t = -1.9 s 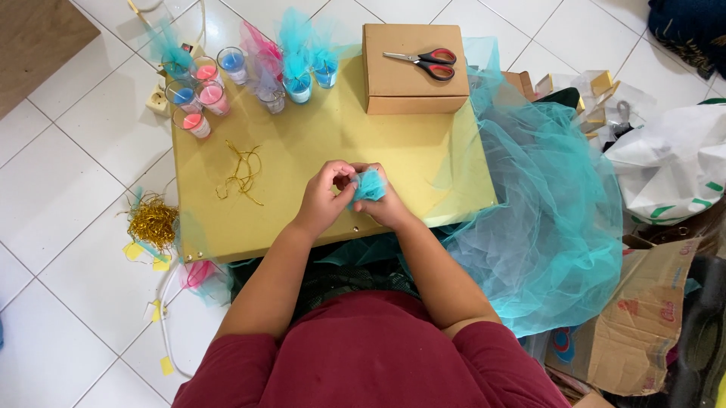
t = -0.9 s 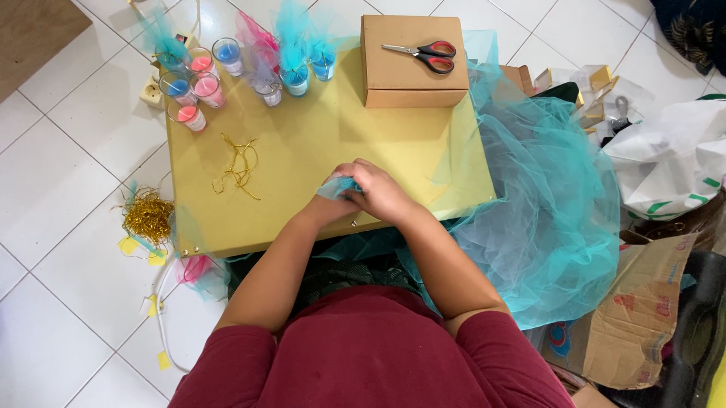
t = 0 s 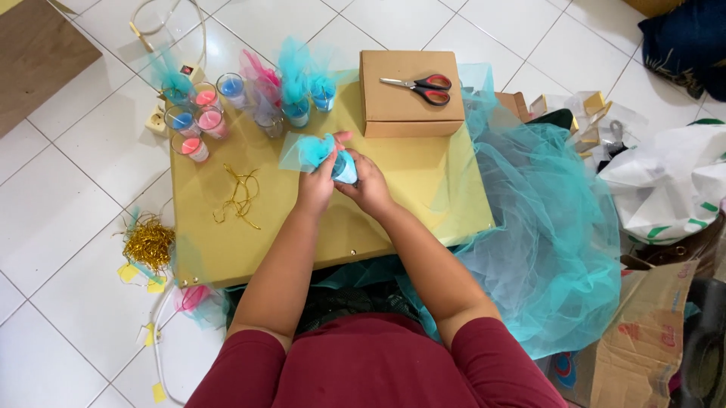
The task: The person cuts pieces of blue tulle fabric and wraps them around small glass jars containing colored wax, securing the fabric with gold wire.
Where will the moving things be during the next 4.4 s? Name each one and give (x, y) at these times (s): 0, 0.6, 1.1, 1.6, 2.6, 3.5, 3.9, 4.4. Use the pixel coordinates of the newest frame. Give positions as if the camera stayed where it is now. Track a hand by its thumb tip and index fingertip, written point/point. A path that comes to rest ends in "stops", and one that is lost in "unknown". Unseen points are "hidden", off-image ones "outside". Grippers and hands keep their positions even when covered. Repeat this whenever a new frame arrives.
blue candle jar wrapped in turquoise tulle: (335, 163) (325, 157) (326, 159) (325, 157) (342, 163) (362, 183) stops
left hand: (336, 147)/(342, 152) (320, 135)/(324, 159) (315, 132)/(326, 158) (303, 132)/(315, 159) (352, 165)/(348, 150) (376, 183)/(371, 166) (355, 185)/(357, 146) (367, 185)/(375, 166)
right hand: (330, 185)/(343, 151) (333, 180)/(333, 147) (339, 182)/(336, 156) (338, 173)/(336, 151) (345, 186)/(339, 184) (345, 188)/(339, 172) (353, 175)/(366, 163) (366, 171)/(350, 172)

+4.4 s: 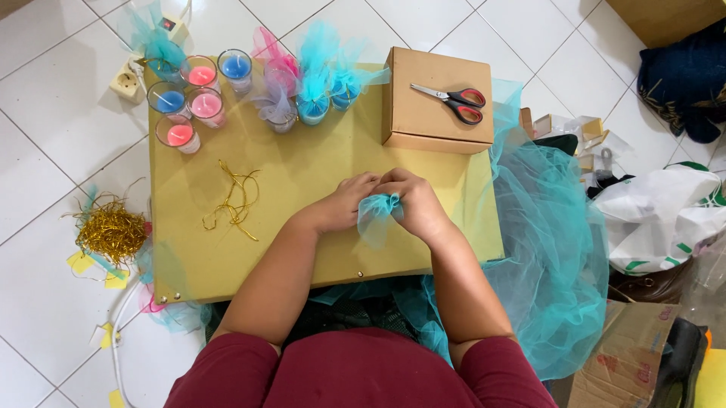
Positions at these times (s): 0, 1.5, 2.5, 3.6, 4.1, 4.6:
blue candle jar wrapped in turquoise tulle: (380, 210) (355, 170) stops
left hand: (381, 210)/(391, 188) (366, 166)/(352, 143) (354, 168)/(350, 158) (347, 166)/(345, 159) (340, 165)/(342, 159) (339, 163)/(339, 158)
right hand: (385, 198)/(369, 199) (355, 194)/(364, 158) (354, 190)/(367, 158) (353, 189)/(366, 161) stops

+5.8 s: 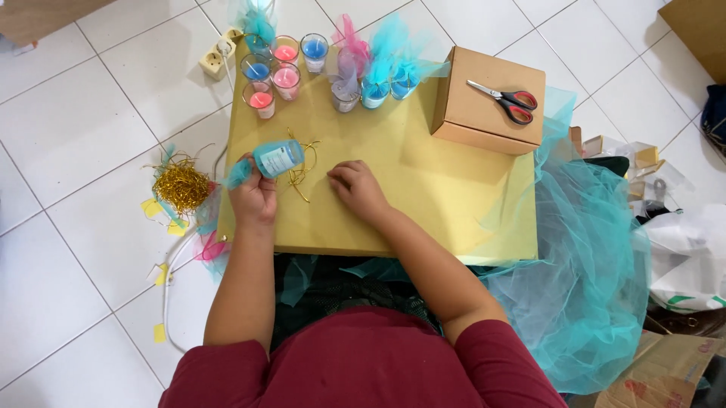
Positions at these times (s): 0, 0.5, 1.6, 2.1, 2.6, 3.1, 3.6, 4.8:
blue candle jar wrapped in turquoise tulle: (272, 160) (275, 160) (286, 164) (360, 203) (393, 218) (393, 212) (396, 195) (412, 199)
piece of gold wire: (302, 168) (319, 158) (452, 160) (434, 161) (409, 200) (402, 198) (422, 212) (455, 203)
left hand: (252, 158)/(250, 155) (254, 159)/(252, 157) (264, 159)/(261, 156) (358, 195)/(364, 195) (390, 211)/(400, 209) (391, 204)/(397, 202) (386, 180)/(397, 183) (406, 191)/(414, 186)
right hand: (331, 181)/(331, 175) (339, 157)/(340, 159) (457, 167)/(457, 160) (434, 144)/(431, 148) (401, 200)/(397, 198) (405, 203)/(403, 200) (414, 201)/(413, 201) (445, 198)/(445, 200)

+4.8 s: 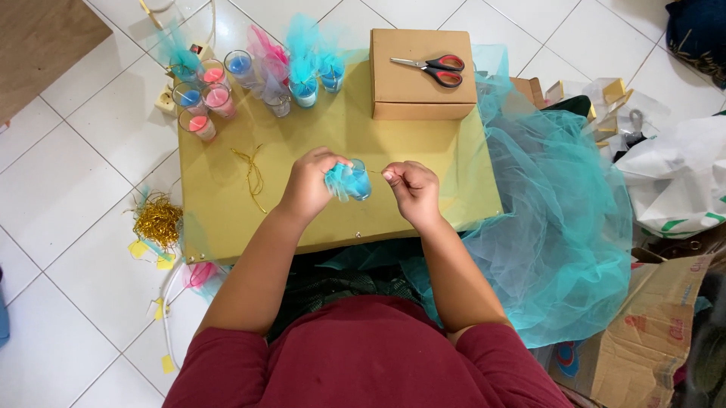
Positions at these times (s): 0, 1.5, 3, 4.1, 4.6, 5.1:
blue candle jar wrapped in turquoise tulle: (352, 180) (345, 174) (348, 162) (361, 159) (361, 160) (365, 155)
piece of gold wire: (377, 172) (364, 188) (354, 207) (356, 195) (351, 181) (348, 177)
left hand: (345, 174)/(348, 168) (334, 170)/(334, 166) (334, 166)/(338, 158) (347, 154)/(350, 158) stops
right hand: (383, 172)/(383, 174) (366, 189)/(366, 192) (358, 240)/(357, 235) (364, 174)/(357, 173) (361, 178)/(361, 178) (357, 177)/(350, 179)

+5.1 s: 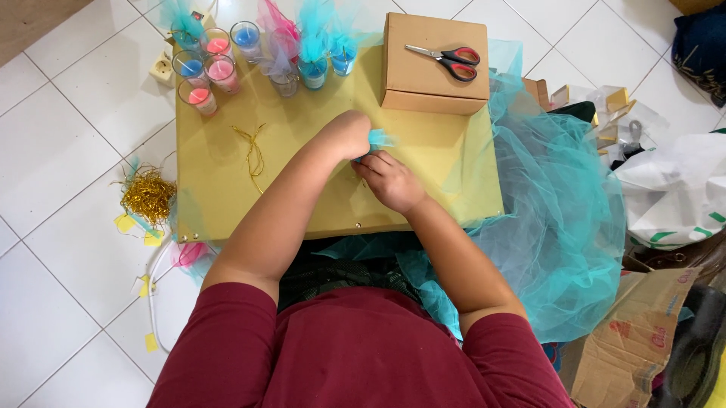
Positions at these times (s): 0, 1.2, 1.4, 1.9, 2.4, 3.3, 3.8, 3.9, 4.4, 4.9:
piece of gold wire: (354, 165) (374, 168) (373, 169) (366, 177) (365, 187) (373, 191) (363, 191) (363, 187) (363, 187) (365, 181)
right hand: (364, 166)/(356, 167) (373, 173)/(379, 161) (369, 173)/(390, 165) (368, 182)/(368, 169) (355, 223)/(362, 226) (377, 212)/(370, 226) (367, 228)/(364, 236) (372, 216)/(371, 211) (409, 179)/(406, 171) (373, 164)/(371, 176)

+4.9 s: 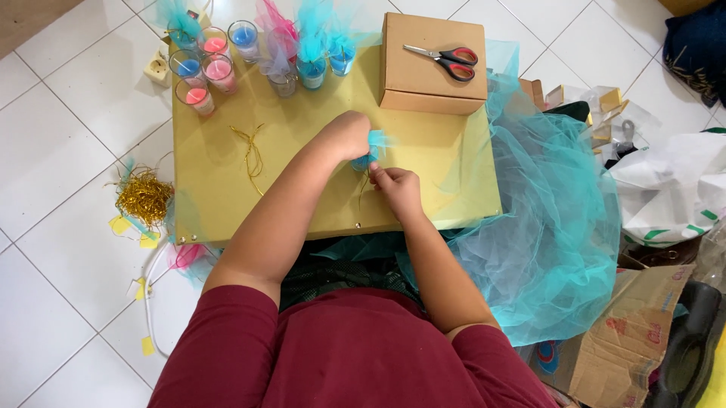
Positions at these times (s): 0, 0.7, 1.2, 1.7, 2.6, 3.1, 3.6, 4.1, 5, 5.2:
piece of gold wire: (365, 181) (362, 178) (358, 177) (365, 175) (365, 179) (361, 179) (363, 182) (363, 180) (372, 169) (373, 169)
left hand: (364, 151)/(360, 141) (364, 150)/(363, 140) (362, 151)/(362, 138) (364, 153)/(362, 141) (364, 151)/(363, 141) (363, 150)/(363, 139) (362, 151)/(362, 139) (363, 150)/(364, 138) (364, 154)/(377, 138) (365, 154)/(379, 138)
right hand: (373, 165)/(371, 176) (365, 181)/(376, 168) (358, 178)/(360, 173) (382, 178)/(389, 185) (370, 179)/(370, 177) (368, 175)/(367, 175) (364, 176)/(367, 176) (369, 177)/(366, 178) (385, 154)/(383, 161) (385, 153)/(383, 157)

